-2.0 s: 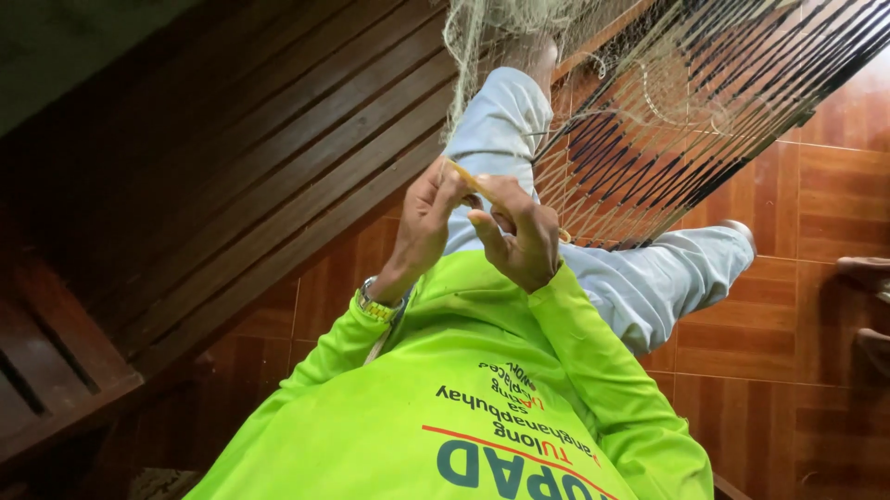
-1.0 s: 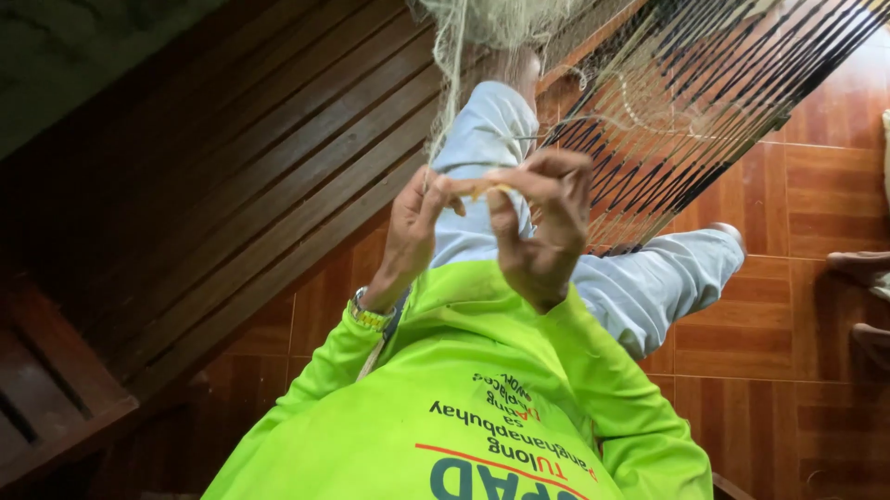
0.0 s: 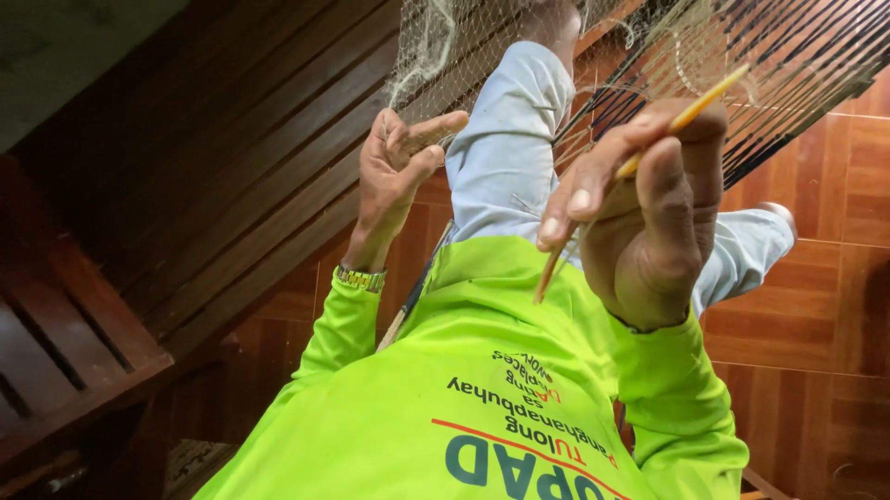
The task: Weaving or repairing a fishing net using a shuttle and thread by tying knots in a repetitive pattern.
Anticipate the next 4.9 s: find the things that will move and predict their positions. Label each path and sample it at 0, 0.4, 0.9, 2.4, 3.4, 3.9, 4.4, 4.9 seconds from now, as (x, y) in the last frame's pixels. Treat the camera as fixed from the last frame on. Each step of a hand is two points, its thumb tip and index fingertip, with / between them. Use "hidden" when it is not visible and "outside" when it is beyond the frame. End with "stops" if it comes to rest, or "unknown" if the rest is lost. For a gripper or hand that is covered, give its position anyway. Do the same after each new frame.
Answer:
yellow netting shuttle: (630, 167) (514, 211) (453, 178) (442, 147) (571, 176) (526, 171) (512, 208) (500, 219)
white fishing net: (452, 42) (459, 31) (429, 52) (433, 66) (429, 67) (416, 83) (427, 76) (432, 82)
left hand: (440, 151)/(401, 149) (445, 134)/(405, 144) (397, 116)/(384, 145) (410, 125)/(398, 148) (410, 142)/(390, 144) (427, 145)/(396, 147) (442, 144)/(406, 149) (445, 142)/(408, 153)
right hand: (667, 147)/(642, 138) (522, 200)/(494, 180) (463, 185)/(458, 172) (455, 150)/(442, 122) (603, 161)/(595, 151) (484, 181)/(475, 154) (471, 205)/(459, 198) (468, 209)/(452, 205)

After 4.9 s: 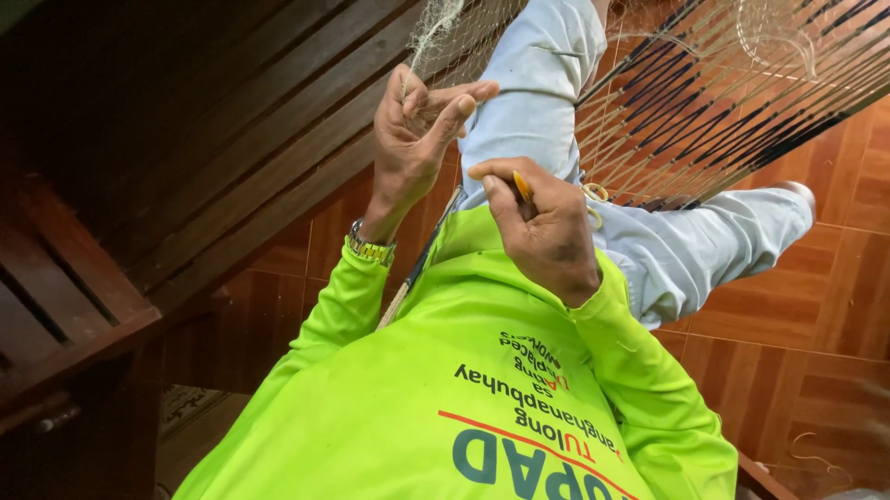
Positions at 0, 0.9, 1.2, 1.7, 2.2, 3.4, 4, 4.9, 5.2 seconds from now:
yellow netting shuttle: (524, 194) (533, 196) (575, 182) (524, 131) (506, 194) (514, 142) (505, 147) (523, 159) (518, 154)
white fishing net: (459, 25) (464, 13) (461, 1) outside outside outside outside outside outside
left hand: (468, 101)/(424, 110) (446, 100)/(426, 116) (419, 81)/(413, 107) (400, 86)/(420, 96) (395, 88)/(419, 109) (427, 98)/(447, 123) (438, 99)/(462, 123) (468, 108)/(483, 131) (497, 124)/(496, 154)
right hand: (489, 181)/(471, 175) (507, 181)/(482, 139) (557, 165)/(508, 148) (525, 146)/(517, 132) (521, 199)/(496, 182) (526, 163)/(517, 143) (517, 167)/(510, 148) (502, 158)/(529, 139) (513, 155)/(540, 153)

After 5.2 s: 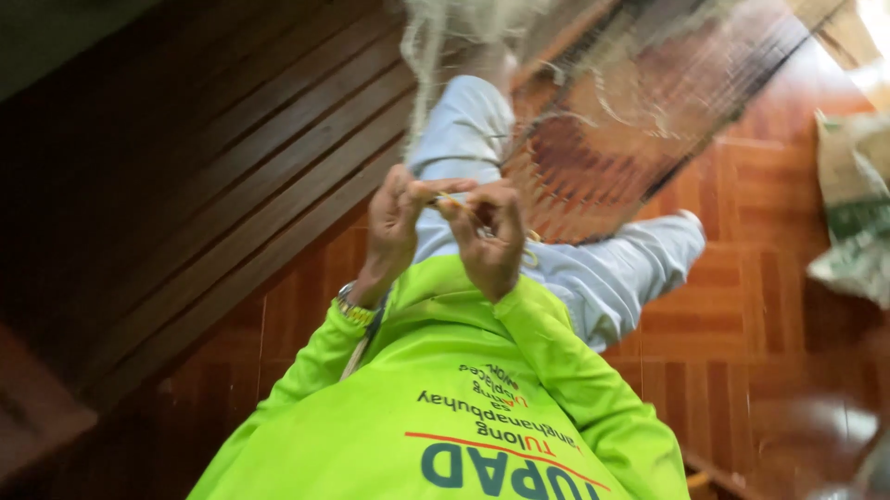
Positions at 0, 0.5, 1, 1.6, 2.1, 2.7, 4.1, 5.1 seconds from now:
yellow netting shuttle: (451, 201) (465, 193) (532, 186) (515, 193) (499, 186) (498, 197) (501, 198) (481, 216)
white fishing net: (448, 35) (452, 39) (438, 61) (393, 88) (405, 72) (414, 50) (412, 49) (419, 54)
left hand: (428, 177)/(432, 202) (414, 183)/(417, 198) (409, 187)/(406, 194) (368, 170)/(355, 177) (390, 180)/(360, 174) (411, 168)/(375, 179) (394, 161)/(364, 175) (425, 171)/(383, 176)
right hand: (446, 202)/(468, 199) (457, 194)/(464, 190) (564, 178)/(559, 173) (484, 183)/(484, 173) (460, 197)/(452, 188) (460, 197)/(452, 194) (477, 190)/(463, 184) (449, 211)/(433, 209)

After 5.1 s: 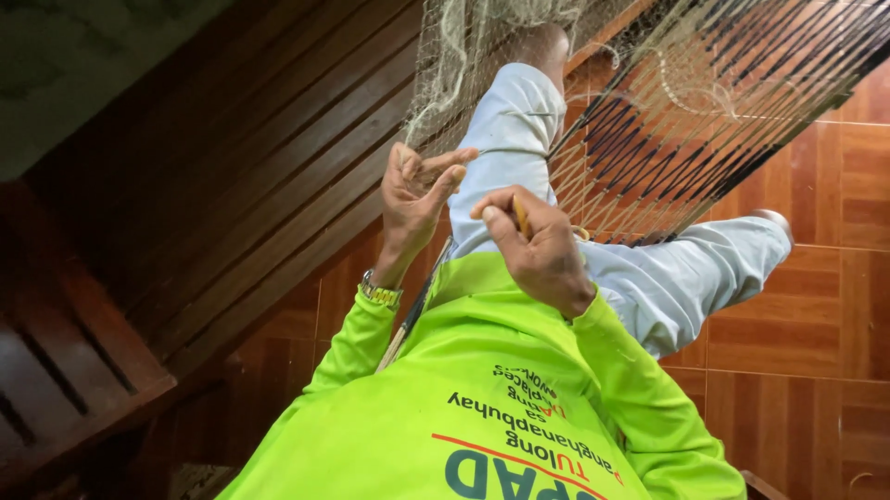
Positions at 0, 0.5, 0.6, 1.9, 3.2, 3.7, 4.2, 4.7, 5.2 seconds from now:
yellow netting shuttle: (521, 217) (519, 214) (528, 213) (466, 244) (464, 152) (464, 154) (463, 158) (465, 157) (458, 160)
white fishing net: (463, 49) (450, 54) (445, 57) (436, 56) (446, 62) (443, 65) stops
left hand: (467, 169)/(424, 174) (447, 161)/(412, 168) (443, 161)/(409, 165) (440, 158)/(398, 154) (413, 156)/(407, 160) (415, 158)/(408, 159) (416, 158)/(406, 161) (418, 157)/(412, 162) (420, 156)/(414, 161)
right hand: (489, 211)/(472, 209) (491, 211)/(478, 204) (500, 200)/(483, 191) (476, 264)/(440, 272) (484, 151)/(471, 149) (487, 157)/(474, 154) (485, 160)/(471, 158) (486, 158)/(470, 155) (479, 162)/(463, 159)

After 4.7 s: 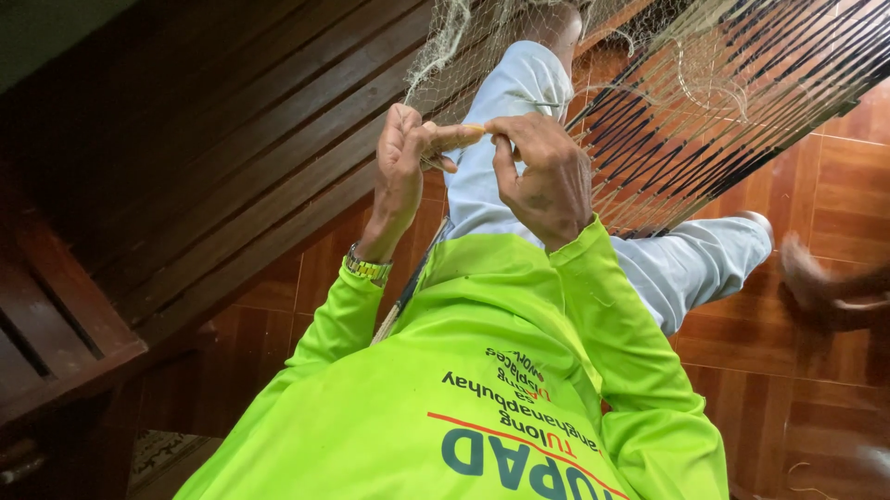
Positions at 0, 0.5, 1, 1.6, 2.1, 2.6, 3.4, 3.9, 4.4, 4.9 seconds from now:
yellow netting shuttle: (478, 131) (471, 134) (471, 151) (506, 220) (560, 171) (503, 197) (511, 208) (505, 214) (519, 209) (531, 205)
white fishing net: (466, 33) (466, 34) (481, 33) (475, 41) (450, 51) (456, 51) (463, 51) (459, 60) (473, 64) (486, 70)
left hand: (429, 126)/(422, 131) (430, 126)/(423, 131) (442, 137)/(430, 138) (426, 136)/(425, 132) (420, 131)/(404, 132) (455, 132)/(412, 133) (461, 127)/(423, 137) (454, 128)/(418, 133) (501, 135)/(458, 131) (517, 160)/(467, 136)
right hand: (499, 133)/(483, 129) (493, 137)/(477, 133) (462, 161)/(468, 128) (492, 239)/(489, 221) (550, 178)/(537, 173) (496, 201)/(479, 192) (501, 211)/(487, 204) (499, 211)/(497, 191) (491, 253)/(493, 230) (517, 243)/(518, 228)

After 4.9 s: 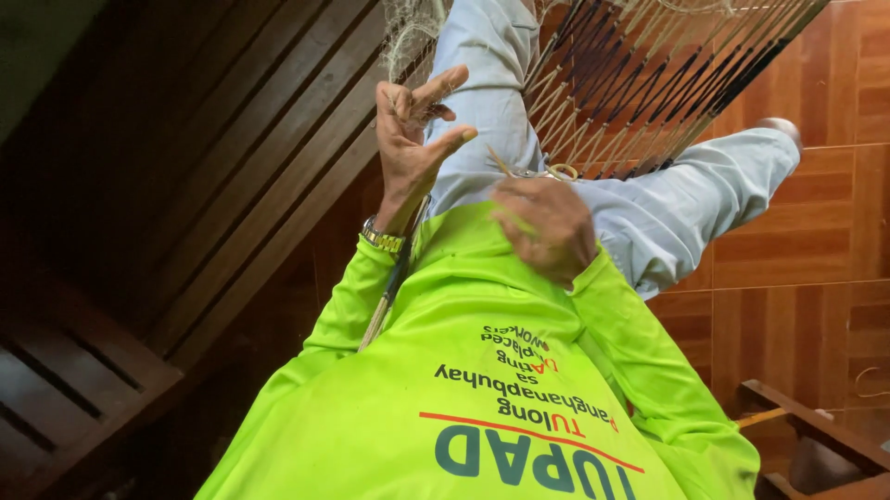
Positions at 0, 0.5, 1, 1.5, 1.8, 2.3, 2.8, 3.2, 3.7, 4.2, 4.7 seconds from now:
small yellow-handled scissors: (551, 175) (539, 179) (545, 177) (572, 153) (537, 141) (501, 128) (504, 127) (508, 130) (546, 164) (525, 161) (525, 161)
white fishing net: (413, 33) (406, 35) (401, 31) (396, 22) (404, 22) (402, 17) (401, 28) (401, 31) (400, 15) outside outside
left hand: (472, 126)/(413, 112) (464, 133)/(406, 117) (462, 139)/(404, 121) (465, 145)/(399, 117) (469, 150)/(407, 117) (468, 152)/(405, 120) (467, 154)/(407, 122) (466, 154)/(406, 122) (454, 136)/(402, 119) (406, 113)/(415, 124) (376, 114)/(398, 132)
right hand: (494, 214)/(491, 198) (559, 197)/(553, 174) (569, 193)/(564, 162) (593, 189)/(609, 130) (555, 166)/(578, 120) (523, 148)/(538, 108) (527, 143)/(537, 108) (528, 145)/(534, 109) (564, 180)/(562, 161) (510, 191)/(512, 186) (552, 143)/(536, 161)

